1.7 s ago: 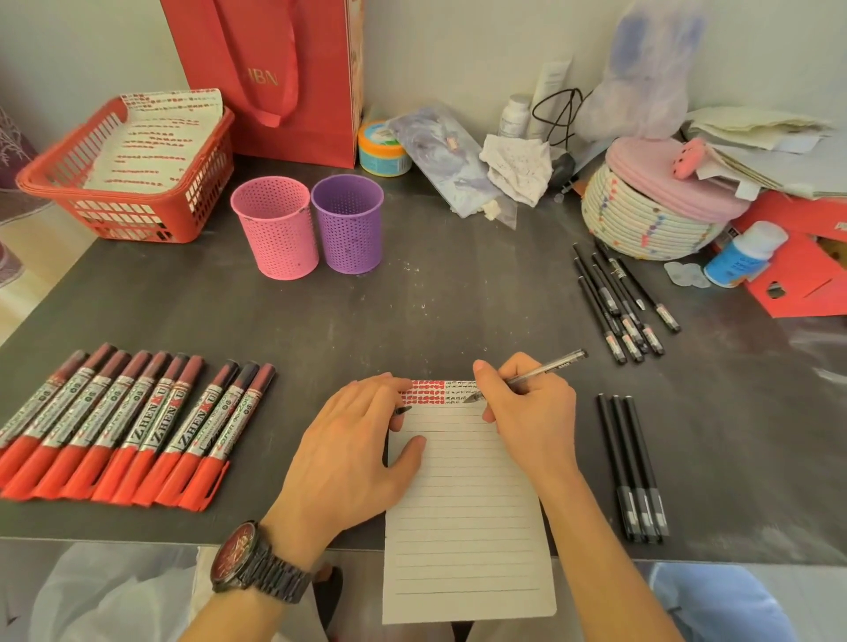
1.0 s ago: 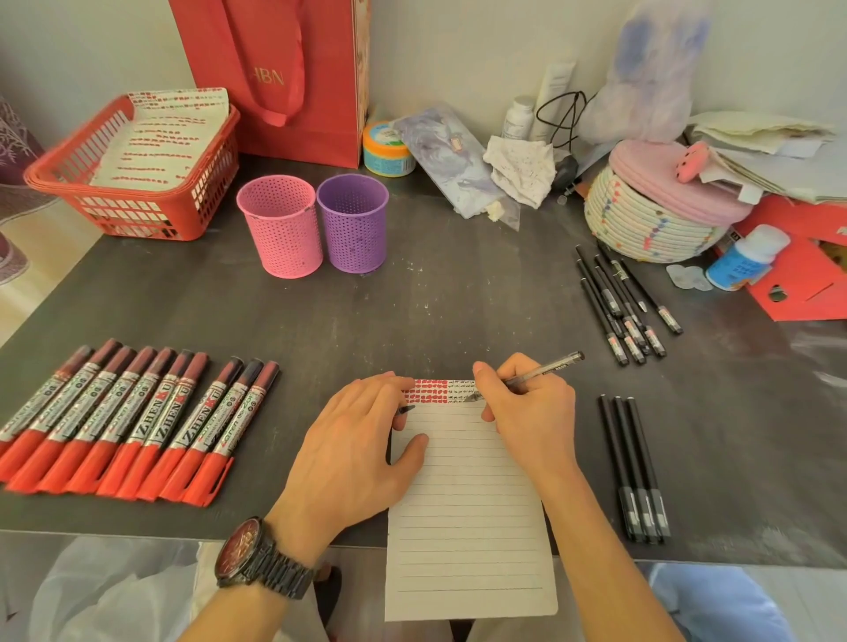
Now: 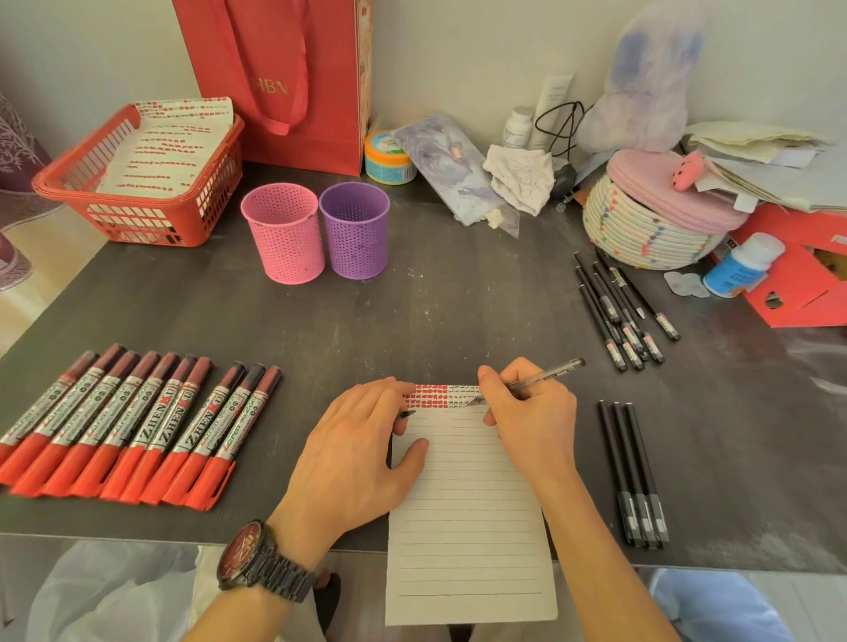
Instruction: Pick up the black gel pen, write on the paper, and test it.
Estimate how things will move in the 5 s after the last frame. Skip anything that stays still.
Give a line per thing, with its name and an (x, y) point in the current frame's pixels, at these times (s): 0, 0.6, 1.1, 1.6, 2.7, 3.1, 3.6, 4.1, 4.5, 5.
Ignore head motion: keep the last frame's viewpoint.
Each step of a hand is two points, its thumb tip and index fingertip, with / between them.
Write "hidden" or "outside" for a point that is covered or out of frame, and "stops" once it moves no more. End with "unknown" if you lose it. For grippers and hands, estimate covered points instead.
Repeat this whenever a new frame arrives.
clear-barrel gel pen: (529, 381) (531, 381) (547, 383) (526, 410) (465, 412) (460, 408) (526, 396) (713, 454) (672, 482) (663, 477)
left hand: (428, 440)/(417, 399) (429, 440)/(418, 396) (428, 441)/(418, 409) (415, 412)/(417, 413) (407, 423)/(419, 387) (408, 430)/(414, 404) (414, 436)/(414, 383) (414, 423)/(408, 412) (415, 426)/(409, 411) (405, 429)/(405, 409)
right hand: (483, 366)/(488, 397) (487, 367)/(493, 400) (520, 373)/(500, 360) (501, 400)/(494, 406) (492, 407)/(489, 408) (483, 398)/(475, 394) (521, 389)/(517, 391) (688, 432)/(696, 440) (654, 463)/(664, 445) (650, 446)/(653, 438)

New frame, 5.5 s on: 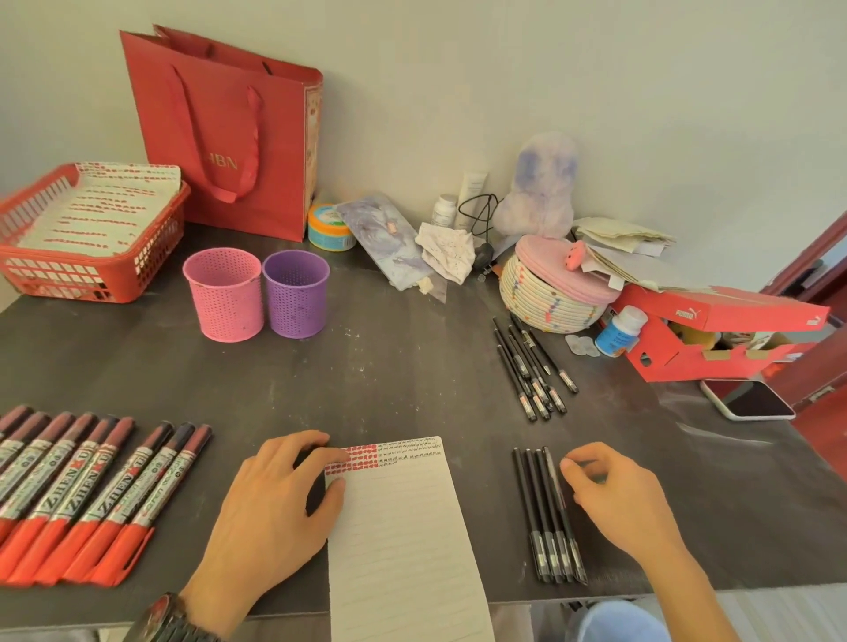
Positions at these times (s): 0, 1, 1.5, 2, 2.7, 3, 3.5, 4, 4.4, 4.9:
black gel pen: hidden hidden hidden (383, 428) (403, 476) (402, 482) (469, 456) (477, 445) (463, 448) (456, 451)
left hand: (344, 486)/(346, 455) (363, 490)/(356, 434) (363, 490)/(357, 434) (354, 471)/(359, 443) (371, 480)/(361, 487) (381, 488)/(329, 525) (370, 482)/(341, 460) (366, 529)/(335, 505) (366, 530)/(338, 492) (368, 528)/(329, 507)
right hand: (562, 461)/(563, 463) (521, 360)/(533, 366) (524, 357)/(536, 370) (403, 466)/(400, 480) (410, 468)/(398, 475) (410, 462)/(397, 475) (476, 430)/(466, 454) (437, 417)/(438, 442) (417, 432)/(432, 463) (414, 440)/(426, 466)

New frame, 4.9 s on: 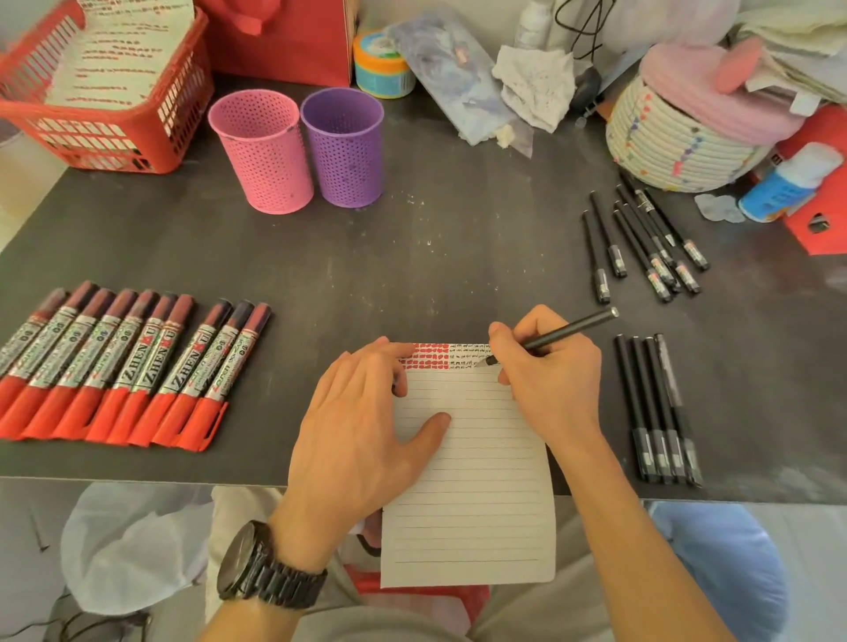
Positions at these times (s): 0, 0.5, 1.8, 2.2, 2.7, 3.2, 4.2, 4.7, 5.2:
black gel pen: (548, 338) (549, 337) (569, 344) (534, 363) (525, 371) (483, 380) (471, 379) (479, 381) (567, 349)
left hand: (444, 415)/(401, 393) (444, 415)/(401, 395) (387, 377)/(411, 355) (404, 386)/(404, 358) (418, 393)/(421, 360) (423, 399)/(427, 371) (426, 401)/(413, 351) (424, 395)/(421, 388) (411, 389)/(406, 364)
right hand: (495, 324)/(510, 353) (496, 323)/(508, 351) (541, 331)/(527, 329) (524, 355)/(509, 353) (518, 367)/(507, 363) (470, 379)/(470, 375) (461, 375)/(459, 374) (458, 384)/(454, 376) (547, 341)/(535, 346)

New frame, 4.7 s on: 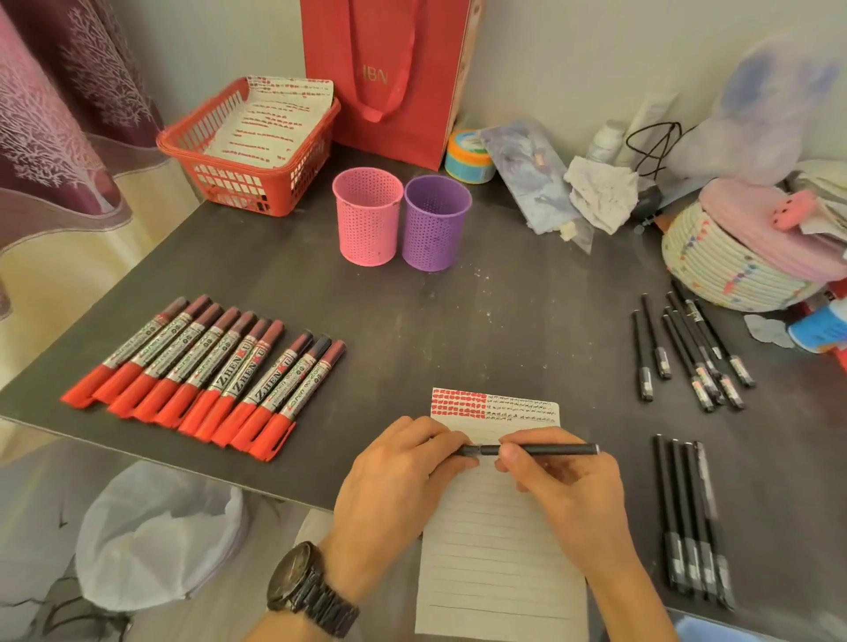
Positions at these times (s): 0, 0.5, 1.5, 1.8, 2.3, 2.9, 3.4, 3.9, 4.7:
black gel pen: (523, 450) (620, 440) (748, 539) (740, 533) (734, 531) stops
black gel pen: (642, 355) (642, 355) (642, 355) (642, 355) (642, 355) (642, 355) (617, 341) (501, 445) (545, 454)
left hand: (469, 452)/(465, 445) (458, 444)/(453, 420) (457, 447)/(454, 417) (459, 447)/(454, 417) (455, 438)/(454, 417) (463, 465)/(462, 421) (463, 450)/(472, 420) (468, 449)/(473, 438) (500, 474)/(431, 483)
right hand: (506, 449)/(503, 441) (594, 426)/(582, 429) (733, 522)/(744, 517) (725, 513)/(732, 508) (737, 512)/(735, 506) (641, 378)/(655, 378) (627, 376)/(638, 378) (465, 488)/(473, 469) (561, 437)/(541, 447)

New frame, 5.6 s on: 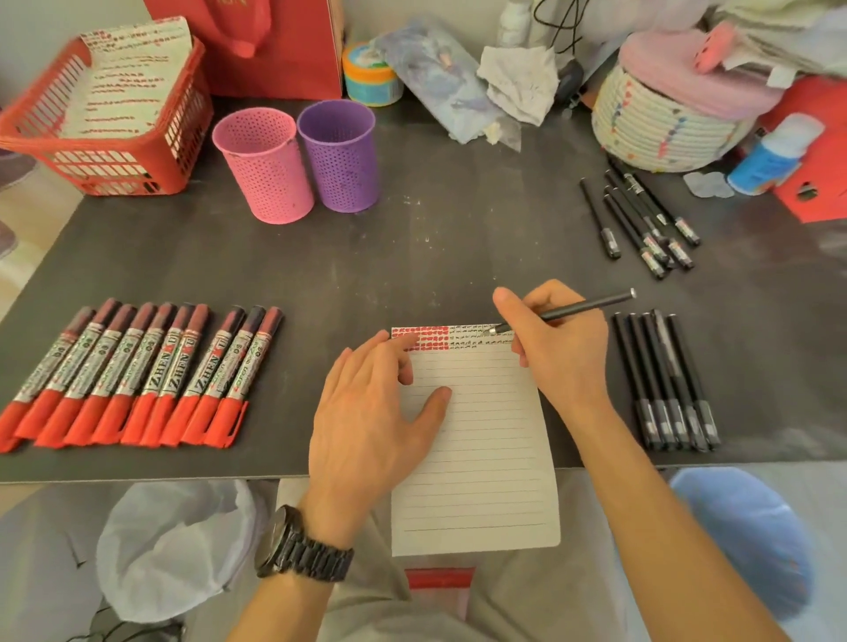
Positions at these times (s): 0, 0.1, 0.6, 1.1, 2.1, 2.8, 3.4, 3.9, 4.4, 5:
black gel pen: (561, 311) (555, 312) (547, 314) (547, 314) (583, 311) (579, 341) (546, 348) (536, 354) (498, 364) (480, 371)
left hand: (444, 389)/(406, 386) (442, 390)/(407, 382) (442, 388)/(407, 381) (443, 392)/(406, 387) (439, 389)/(405, 385) (422, 369)/(425, 339) (409, 365)/(420, 330) (421, 381)/(424, 358) (428, 385)/(433, 362) (425, 391)/(430, 370)
right hand: (501, 286)/(519, 321) (501, 299)/(519, 327) (501, 310)/(515, 331) (501, 313)/(513, 330) (526, 279)/(539, 317) (561, 329)/(551, 342) (534, 337)/(524, 342) (537, 345)/(531, 347) (516, 354)/(503, 356) (483, 366)/(480, 367)

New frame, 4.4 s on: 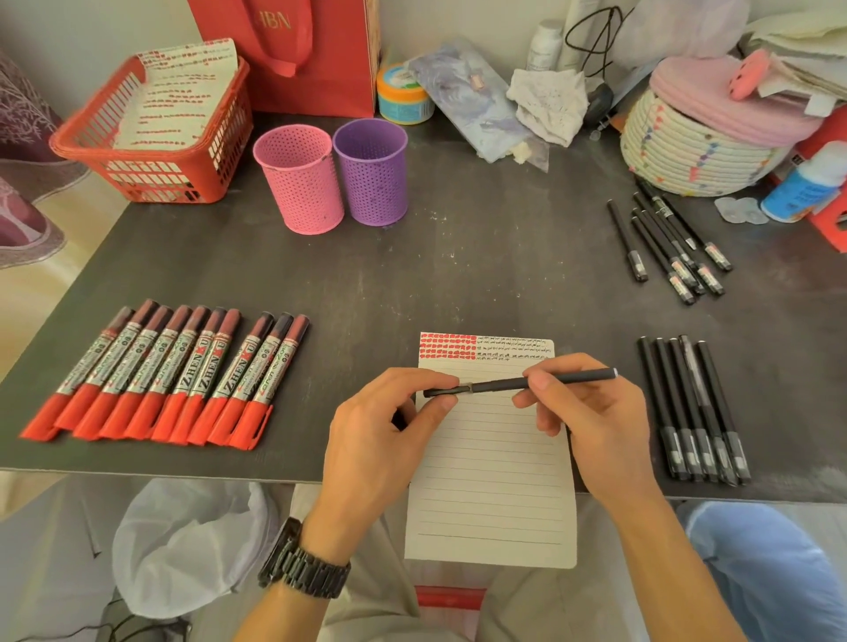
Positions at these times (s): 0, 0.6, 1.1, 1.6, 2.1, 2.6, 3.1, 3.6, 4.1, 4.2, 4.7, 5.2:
black gel pen: (523, 383) (473, 386) (507, 378) outside (821, 418) (792, 418) (778, 411) (758, 440) stops
black gel pen: (627, 240) (627, 240) (627, 240) (627, 240) (627, 240) (627, 240) (627, 240) (627, 240) (622, 242) (617, 244) (554, 286) (536, 385)
left hand: (449, 399)/(456, 377) (446, 406)/(452, 384) (459, 409)/(468, 382) (443, 399)/(444, 378) (444, 397)/(443, 374) (444, 398)/(443, 374) (445, 398)/(444, 375) (443, 397)/(447, 375) (444, 392)/(447, 370) (443, 391)/(447, 368) (450, 399)/(451, 366) (486, 426)/(470, 378)
right hand: (541, 374)/(527, 375) (506, 384)/(503, 385) (476, 396)/(479, 385) (760, 393)/(764, 373) (736, 427)/(744, 384) (730, 415)/(729, 383) (732, 401)/(735, 382) (639, 292)/(632, 271) (632, 265)/(623, 262) (632, 270)/(626, 261) (541, 344)/(530, 316) (493, 400)/(494, 388)

